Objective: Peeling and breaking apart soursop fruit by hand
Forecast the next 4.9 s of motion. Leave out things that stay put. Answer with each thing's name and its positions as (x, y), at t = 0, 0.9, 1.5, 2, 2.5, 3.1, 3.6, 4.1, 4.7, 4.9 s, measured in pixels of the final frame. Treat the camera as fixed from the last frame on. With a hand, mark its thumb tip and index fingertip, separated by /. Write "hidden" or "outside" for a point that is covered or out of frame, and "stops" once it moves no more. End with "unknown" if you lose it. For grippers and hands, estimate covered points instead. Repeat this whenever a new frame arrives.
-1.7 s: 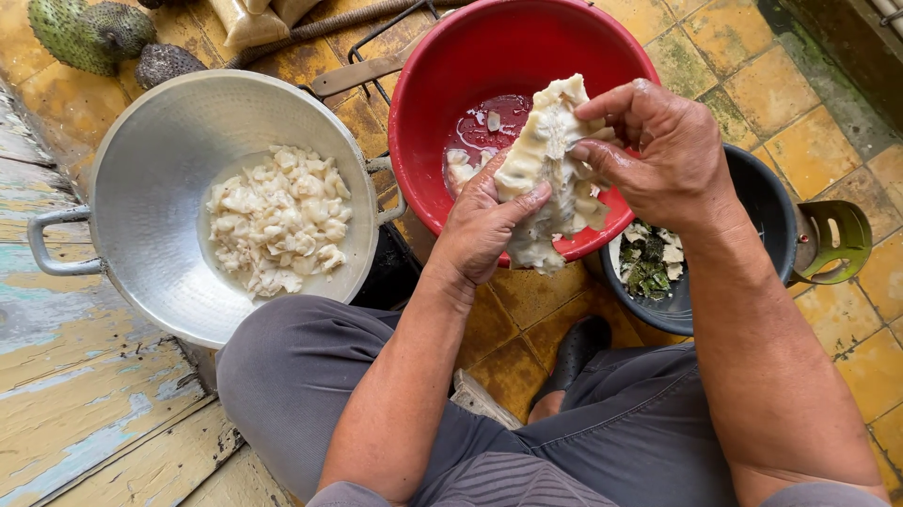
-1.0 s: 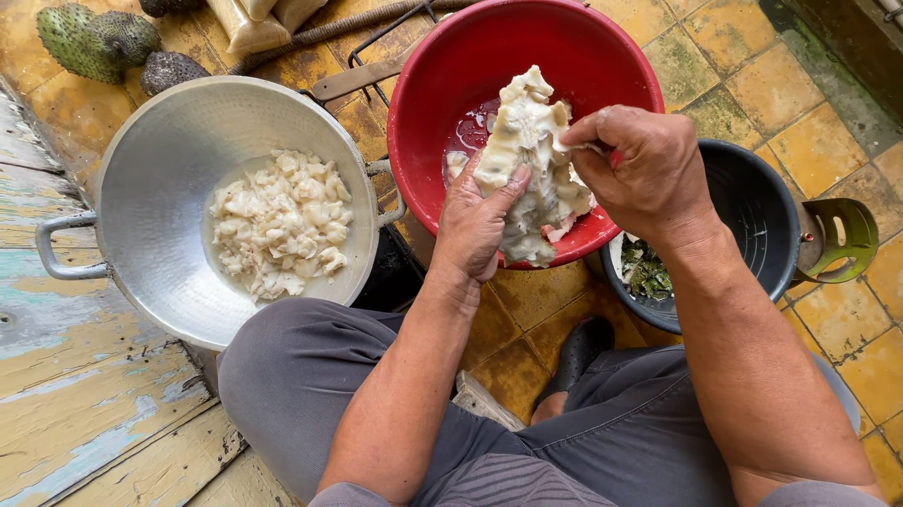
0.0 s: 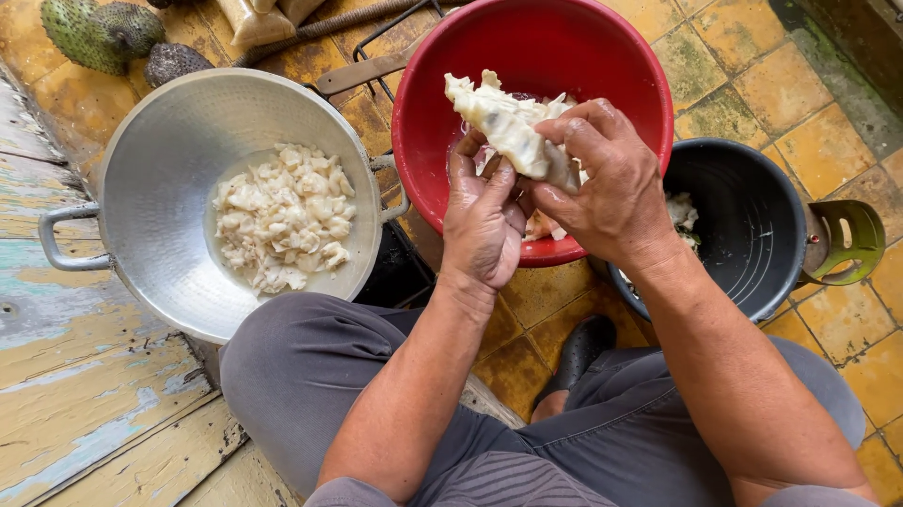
large chunk of white soursop pulp: (511, 130) (508, 134) (510, 145) (497, 135) (493, 142) (490, 128) (488, 132) (503, 134) (489, 126) (492, 126)
left hand: (508, 167)/(481, 126) (516, 161)/(498, 141) (496, 158)/(485, 136) (507, 161)/(478, 137) (512, 166)/(481, 142) (478, 154)/(475, 133) (484, 149)/(462, 133) (482, 149)/(483, 139) (459, 143)/(470, 134) (459, 145)/(469, 136)
right hand: (545, 185)/(539, 129) (534, 180)/(532, 165) (568, 149)/(582, 135) (552, 175)/(578, 131) (543, 181)/(537, 167) (547, 184)/(547, 146) (541, 171)/(539, 156) (568, 163)/(570, 158) (552, 177)/(564, 151) (573, 174)/(574, 157)

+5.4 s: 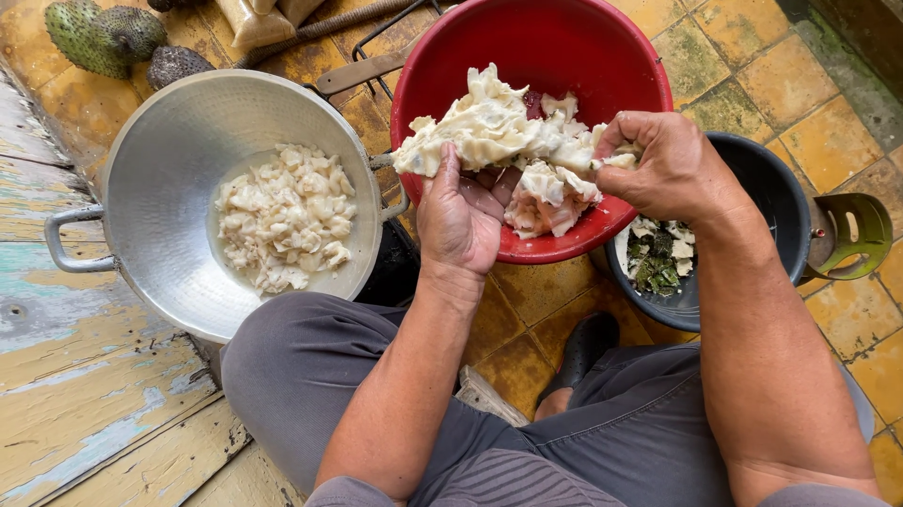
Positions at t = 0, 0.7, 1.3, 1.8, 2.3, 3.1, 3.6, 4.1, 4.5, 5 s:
large chunk of white soursop pulp: (480, 127) (457, 118) (466, 119) (474, 118) (483, 131) (482, 133) (481, 127) (414, 112) (471, 133) (500, 149)
left hand: (445, 143)/(455, 132) (419, 133)/(436, 119) (425, 134)/(449, 123) (427, 137)/(463, 113) (439, 143)/(473, 123) (444, 141)/(473, 123) (467, 148)/(452, 132) (408, 134)/(391, 131) (466, 141)/(454, 130) (512, 178)/(505, 146)
right hand: (610, 177)/(603, 168) (611, 167)/(598, 152) (524, 223)/(493, 225) (568, 147)/(578, 117) (537, 154)/(535, 149) (544, 153)/(564, 88) (580, 167)/(573, 146) (601, 166)/(596, 152) (608, 158)/(620, 149) (539, 189)/(537, 150)

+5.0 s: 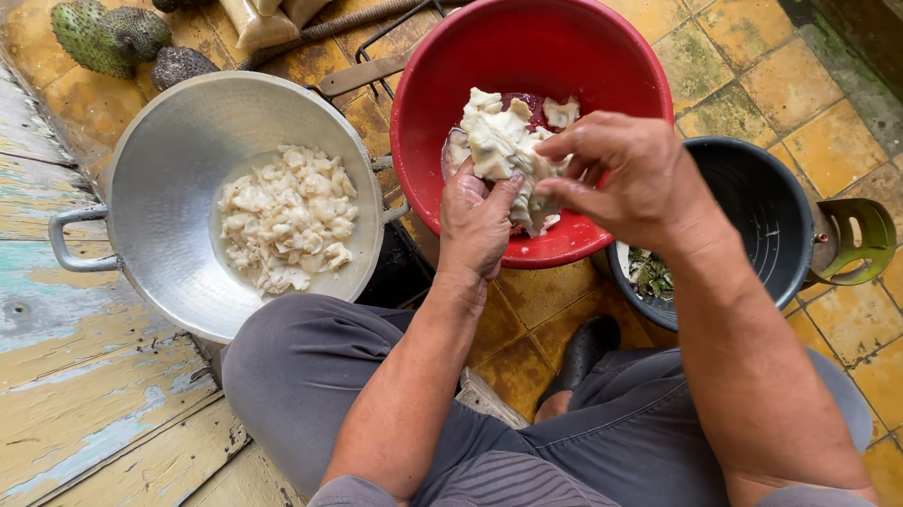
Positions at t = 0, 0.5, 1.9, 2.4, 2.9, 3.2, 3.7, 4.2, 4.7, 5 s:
large chunk of white soursop pulp: (505, 152) (509, 160) (514, 151) (519, 161) (505, 157) (524, 162) (537, 165) (538, 169) (511, 163) (465, 140)
left hand: (517, 181)/(509, 149) (523, 170)/(521, 172) (510, 159)/(503, 145) (517, 170)/(508, 156) (498, 166)/(483, 143) (515, 167)/(506, 153) (539, 193)/(542, 171) (522, 182)/(515, 153) (505, 176)/(486, 143) (463, 157)/(433, 124)
right hand: (543, 192)/(542, 154) (535, 176)/(536, 160) (547, 171)/(548, 164) (564, 169)/(562, 170) (590, 165)/(569, 169) (573, 155)/(563, 149) (555, 157)/(551, 156) (597, 159)/(582, 132) (598, 175)/(595, 162) (618, 160)/(603, 145)

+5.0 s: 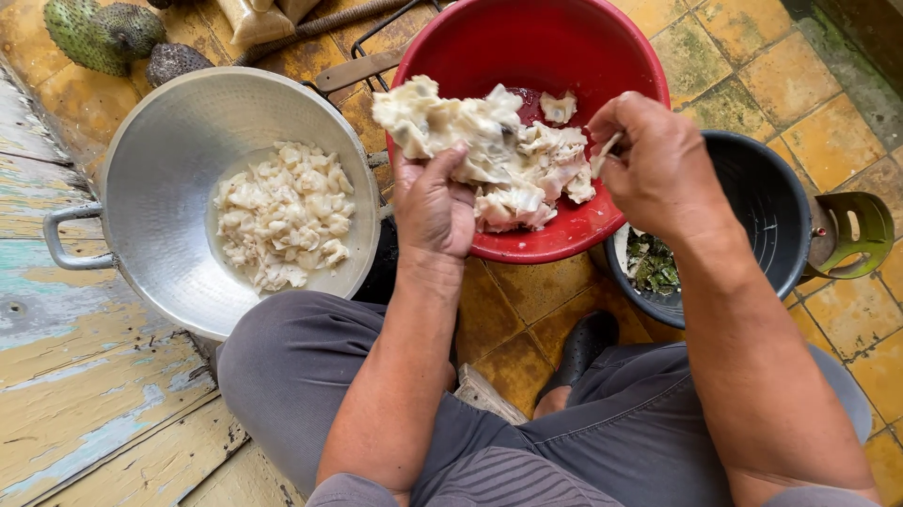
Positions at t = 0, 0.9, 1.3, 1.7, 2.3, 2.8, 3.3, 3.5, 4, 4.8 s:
large chunk of white soursop pulp: (454, 132) (535, 81) (572, 102) stops
left hand: (459, 153)/(428, 120) (510, 91)/(504, 89) (438, 52)/(473, 86) (402, 100)/(514, 40) (426, 127)/(544, 131) (547, 132)/(505, 118) (399, 140)/(472, 93) (401, 155)/(495, 93) (413, 137)/(515, 115) (553, 148)/(544, 164)
right hand: (614, 155)/(599, 140) (614, 159)/(588, 161) (591, 170)/(598, 165) (539, 166)/(546, 126) (544, 150)/(543, 121) (535, 160)/(531, 155) (524, 190)/(530, 160) (510, 179)/(524, 174) (563, 127)/(565, 133) (589, 101)/(584, 100)

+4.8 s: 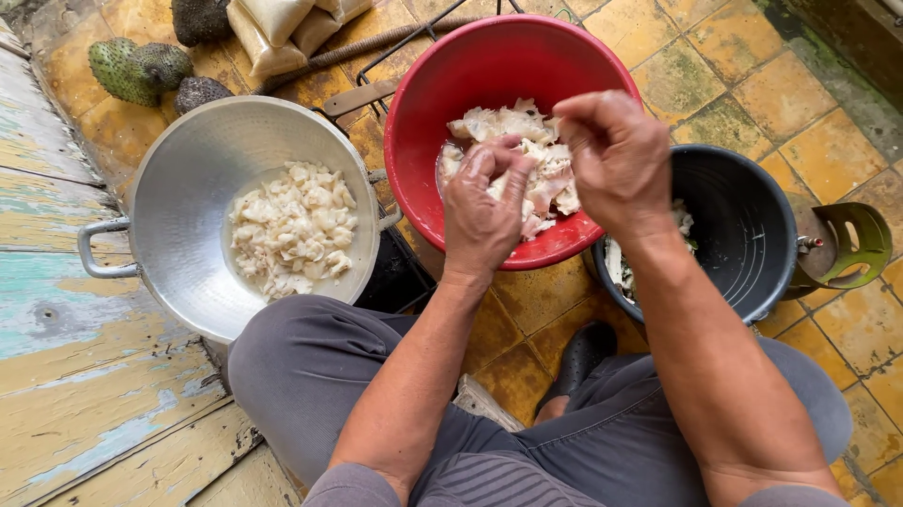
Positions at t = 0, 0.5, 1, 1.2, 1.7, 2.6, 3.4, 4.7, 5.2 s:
left hand: (529, 162)/(523, 177) (502, 196)/(502, 121) (534, 200)/(543, 133) (536, 215)/(539, 156) (451, 152)/(534, 142) (492, 207)/(493, 216) (403, 182)/(528, 149) (491, 182)/(489, 157) (442, 157)/(510, 164)
right hand: (564, 119)/(559, 118) (571, 153)/(549, 150) (518, 162)/(511, 153) (524, 157)/(520, 155) (653, 70)/(557, 76) (543, 202)/(538, 177) (670, 93)/(571, 87) (742, 291)/(730, 285) (781, 412)/(762, 393)

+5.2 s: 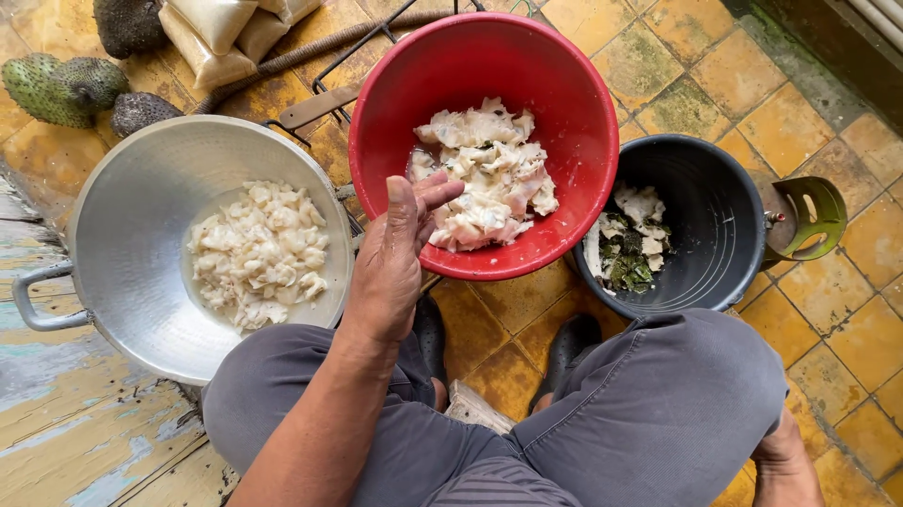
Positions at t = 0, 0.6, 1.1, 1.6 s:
left hand: (393, 180)/(469, 176) (204, 200)/(329, 191) (143, 452)/(249, 406) (236, 405)/(301, 378)
right hand: (758, 385)/(740, 367) (798, 363)/(754, 380) (773, 326)/(772, 312) (571, 207)/(564, 171)

